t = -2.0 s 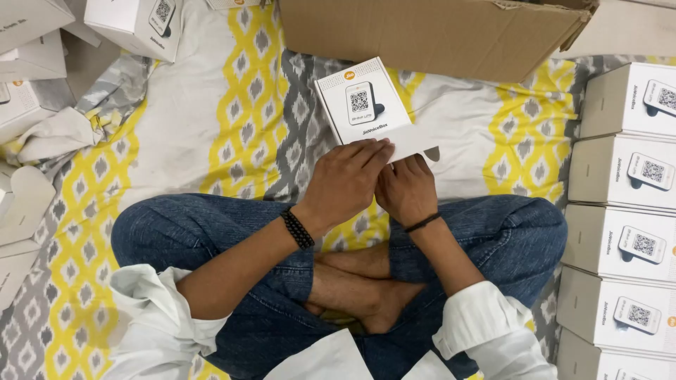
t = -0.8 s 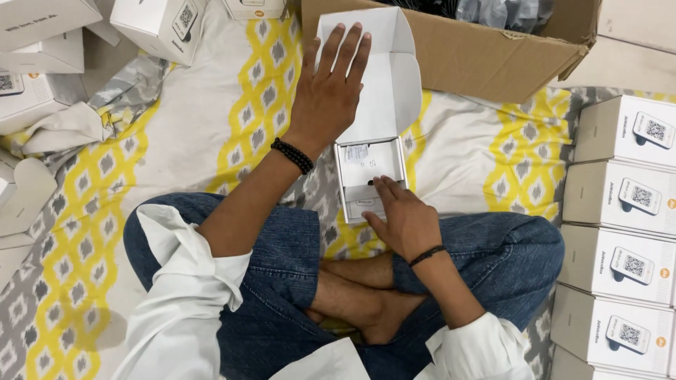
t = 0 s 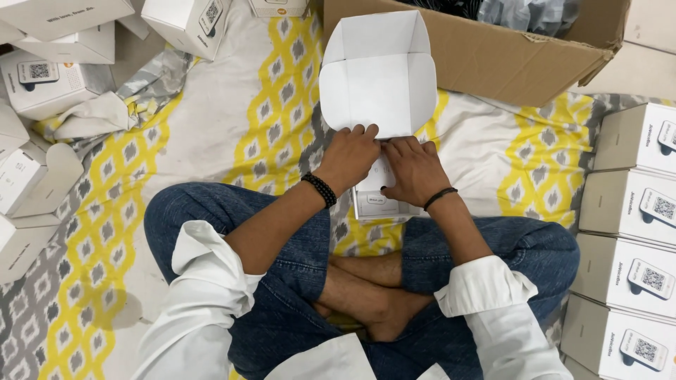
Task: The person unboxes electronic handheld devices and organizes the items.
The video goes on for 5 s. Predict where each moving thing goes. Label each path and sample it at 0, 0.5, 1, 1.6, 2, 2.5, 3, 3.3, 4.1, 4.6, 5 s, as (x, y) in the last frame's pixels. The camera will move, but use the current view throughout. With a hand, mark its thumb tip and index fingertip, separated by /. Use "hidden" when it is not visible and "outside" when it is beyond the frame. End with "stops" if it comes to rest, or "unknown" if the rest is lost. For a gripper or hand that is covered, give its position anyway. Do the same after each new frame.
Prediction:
white folded cardboard insert: (378, 171) (380, 173) (445, 147) (470, 157) (482, 162) stops
plastic-wrapped power adapter: hidden hidden hidden hidden hidden hidden hidden (576, 48) (551, 56) (484, 103) (425, 155)
coiled black cable: hidden hidden hidden hidden hidden hidden hidden hidden hidden (400, 147) (379, 175)
small white sachet: (371, 139) (372, 131) (365, 168) (373, 193) (378, 209) stops
left hand: (361, 158)/(364, 157) (364, 138)/(359, 133) (372, 166)/(370, 163) (364, 184)/(373, 176) (465, 112)/(459, 105) (518, 23)/(525, 2) (535, 3)/(516, 5) (540, 37)/(532, 50) outside (393, 137)/(387, 137) (371, 178)/(363, 175)
right hand: (387, 194)/(386, 148) (386, 197)/(383, 147) (445, 183)/(461, 129) (462, 181)/(485, 143) (491, 112)/(517, 82) (564, 64)/(575, 50) (574, 50)/(578, 42) (595, 45)/(577, 43) (570, 51)/(557, 45) (494, 96)/(483, 98) (429, 150)/(421, 149)

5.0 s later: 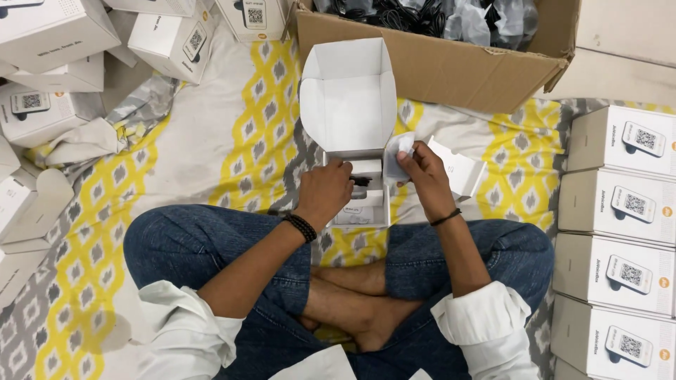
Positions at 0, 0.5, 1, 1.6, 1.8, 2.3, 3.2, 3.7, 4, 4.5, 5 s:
white product box with QR device picture: (356, 190) (356, 190) (356, 190) (356, 190) (356, 190) (366, 185) (372, 183) (373, 182) (371, 183) (373, 180) (365, 179)
plastic-wrapped power adapter: (398, 158) (364, 181) (365, 178) (376, 172) (369, 178) (373, 190) (371, 178) (372, 174) (371, 175) (370, 170) (364, 168)
left hand: (350, 184)/(342, 182) (364, 153)/(361, 156) (360, 148)/(358, 149) (375, 178)/(378, 164) (368, 179)/(369, 172) (345, 177)/(349, 171) (346, 168)/(345, 170) (345, 169)/(345, 167) (346, 167)/(345, 166) (347, 165)/(347, 163) (343, 183)/(342, 187)
right hand: (401, 154)/(395, 153) (367, 198)/(371, 171) (370, 196)/(375, 173) (377, 187)/(391, 161) (366, 197)/(390, 165) (368, 209)/(387, 193) (362, 189)/(383, 176) (361, 181)/(382, 175) (362, 187)/(378, 175) (364, 182)/(374, 167) (370, 181)/(370, 178)

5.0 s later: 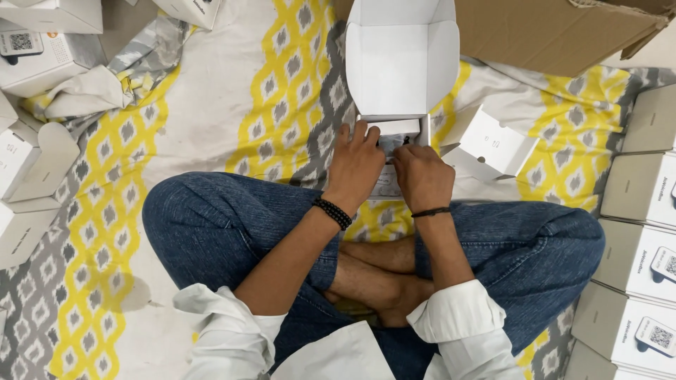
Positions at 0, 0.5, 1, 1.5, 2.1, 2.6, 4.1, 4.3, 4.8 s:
white folded cardboard insert: (494, 142) (494, 142) (509, 147) (506, 139) (414, 156) (410, 152) (399, 143) stops
left hand: (366, 159)/(365, 163) (364, 152)/(365, 147) (461, 159)/(472, 130) (453, 175)/(452, 130) (372, 191)/(369, 152) (370, 189)/(366, 152) (373, 161)/(373, 124) (371, 102)/(331, 71) (328, 112)/(353, 95)
right hand: (397, 159)/(397, 156) (397, 161)/(398, 155) (503, 170)/(532, 154) (506, 172)/(536, 148) (434, 178)/(449, 150) (430, 180)/(444, 148) (421, 180)/(441, 141) (455, 106)/(452, 92) (512, 114)/(457, 100)

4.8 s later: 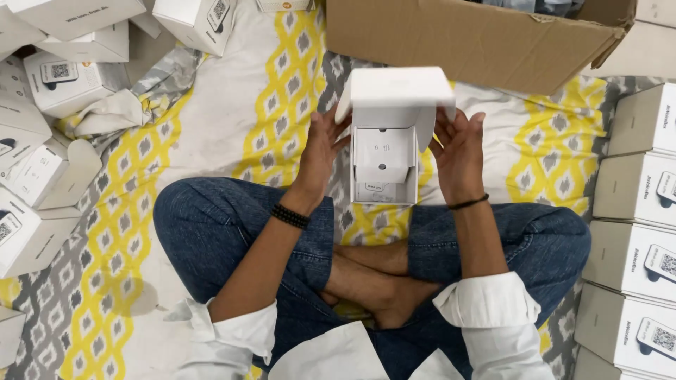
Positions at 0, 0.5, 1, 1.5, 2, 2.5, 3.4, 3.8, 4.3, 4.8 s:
white product box with QR device picture: (384, 158) (393, 164) (384, 173) (401, 142) (404, 143) (406, 139) (400, 134) (514, 153) outside outside
left hand: (316, 116)/(343, 104) (347, 155)/(352, 130) (371, 195)/(349, 150) (371, 162)/(359, 123) (369, 153)/(363, 121) (371, 146)/(367, 115) (370, 139)/(356, 113) (484, 176)/(483, 123) outside outside
right hand: (485, 115)/(438, 105) (450, 153)/(429, 131) (399, 186)/(434, 146) (461, 160)/(454, 129) (455, 160)/(456, 123) (455, 142)/(460, 114) (438, 136)/(441, 114) (547, 186)/(579, 157) outside outside

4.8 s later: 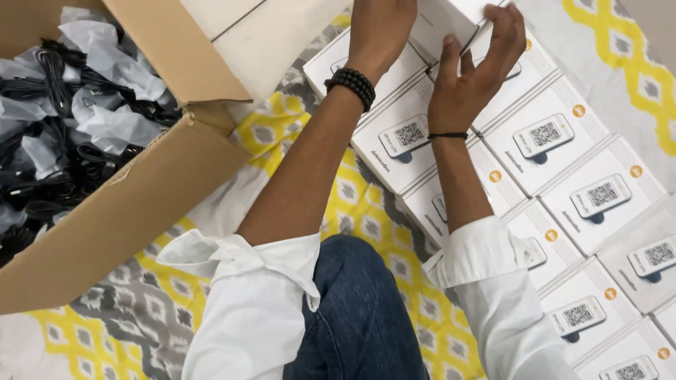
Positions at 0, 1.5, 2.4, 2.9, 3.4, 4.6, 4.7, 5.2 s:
white product box with QR device picture: hidden outside outside outside (165, 342) (169, 299) (173, 295) outside
left hand: outside/(402, 22) outside outside (121, 369)/(114, 316) (138, 332)/(145, 299) (200, 356)/(180, 336) (199, 359)/(180, 340) (50, 375)/(51, 369)
right hand: (450, 39)/(483, 15) outside outside (185, 310)/(184, 266) (206, 290)/(207, 246) (263, 270)/(257, 257) (259, 260)/(248, 247) (247, 332)/(208, 310)

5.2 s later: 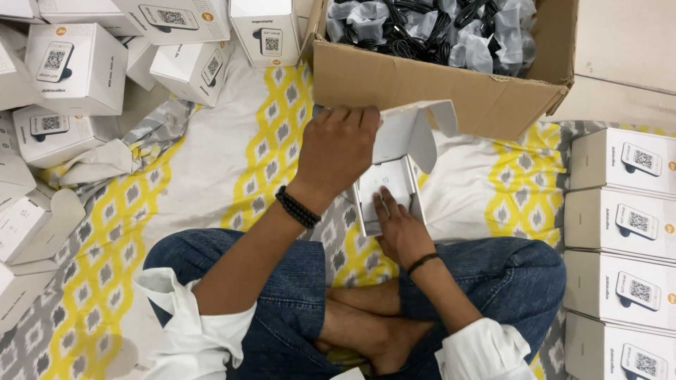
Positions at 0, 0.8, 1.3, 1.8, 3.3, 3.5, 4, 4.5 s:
white product box with QR device picture: (388, 194) (377, 203) (378, 205) (382, 208) (383, 202) stops
white folded cardboard insert: (383, 185) (380, 193) (383, 194) (388, 184) hidden hidden (287, 183) (287, 183)
coiled black cable: hidden hidden hidden hidden hidden hidden (466, 60) (489, 88)
left hand: (377, 122)/(370, 120) (371, 212)/(376, 177) (372, 214)/(380, 177) (385, 206)/(383, 159) (399, 37)/(405, 33) (380, 42)/(383, 42) (463, 60)/(459, 50) (400, 34)/(387, 26)
right hand: (381, 235)/(379, 194) (373, 249)/(374, 234) (372, 249)/(374, 237) (371, 247)/(372, 235) (453, 110)/(460, 99) (457, 108)/(464, 96) (482, 92)/(486, 77) (483, 89)/(475, 86)

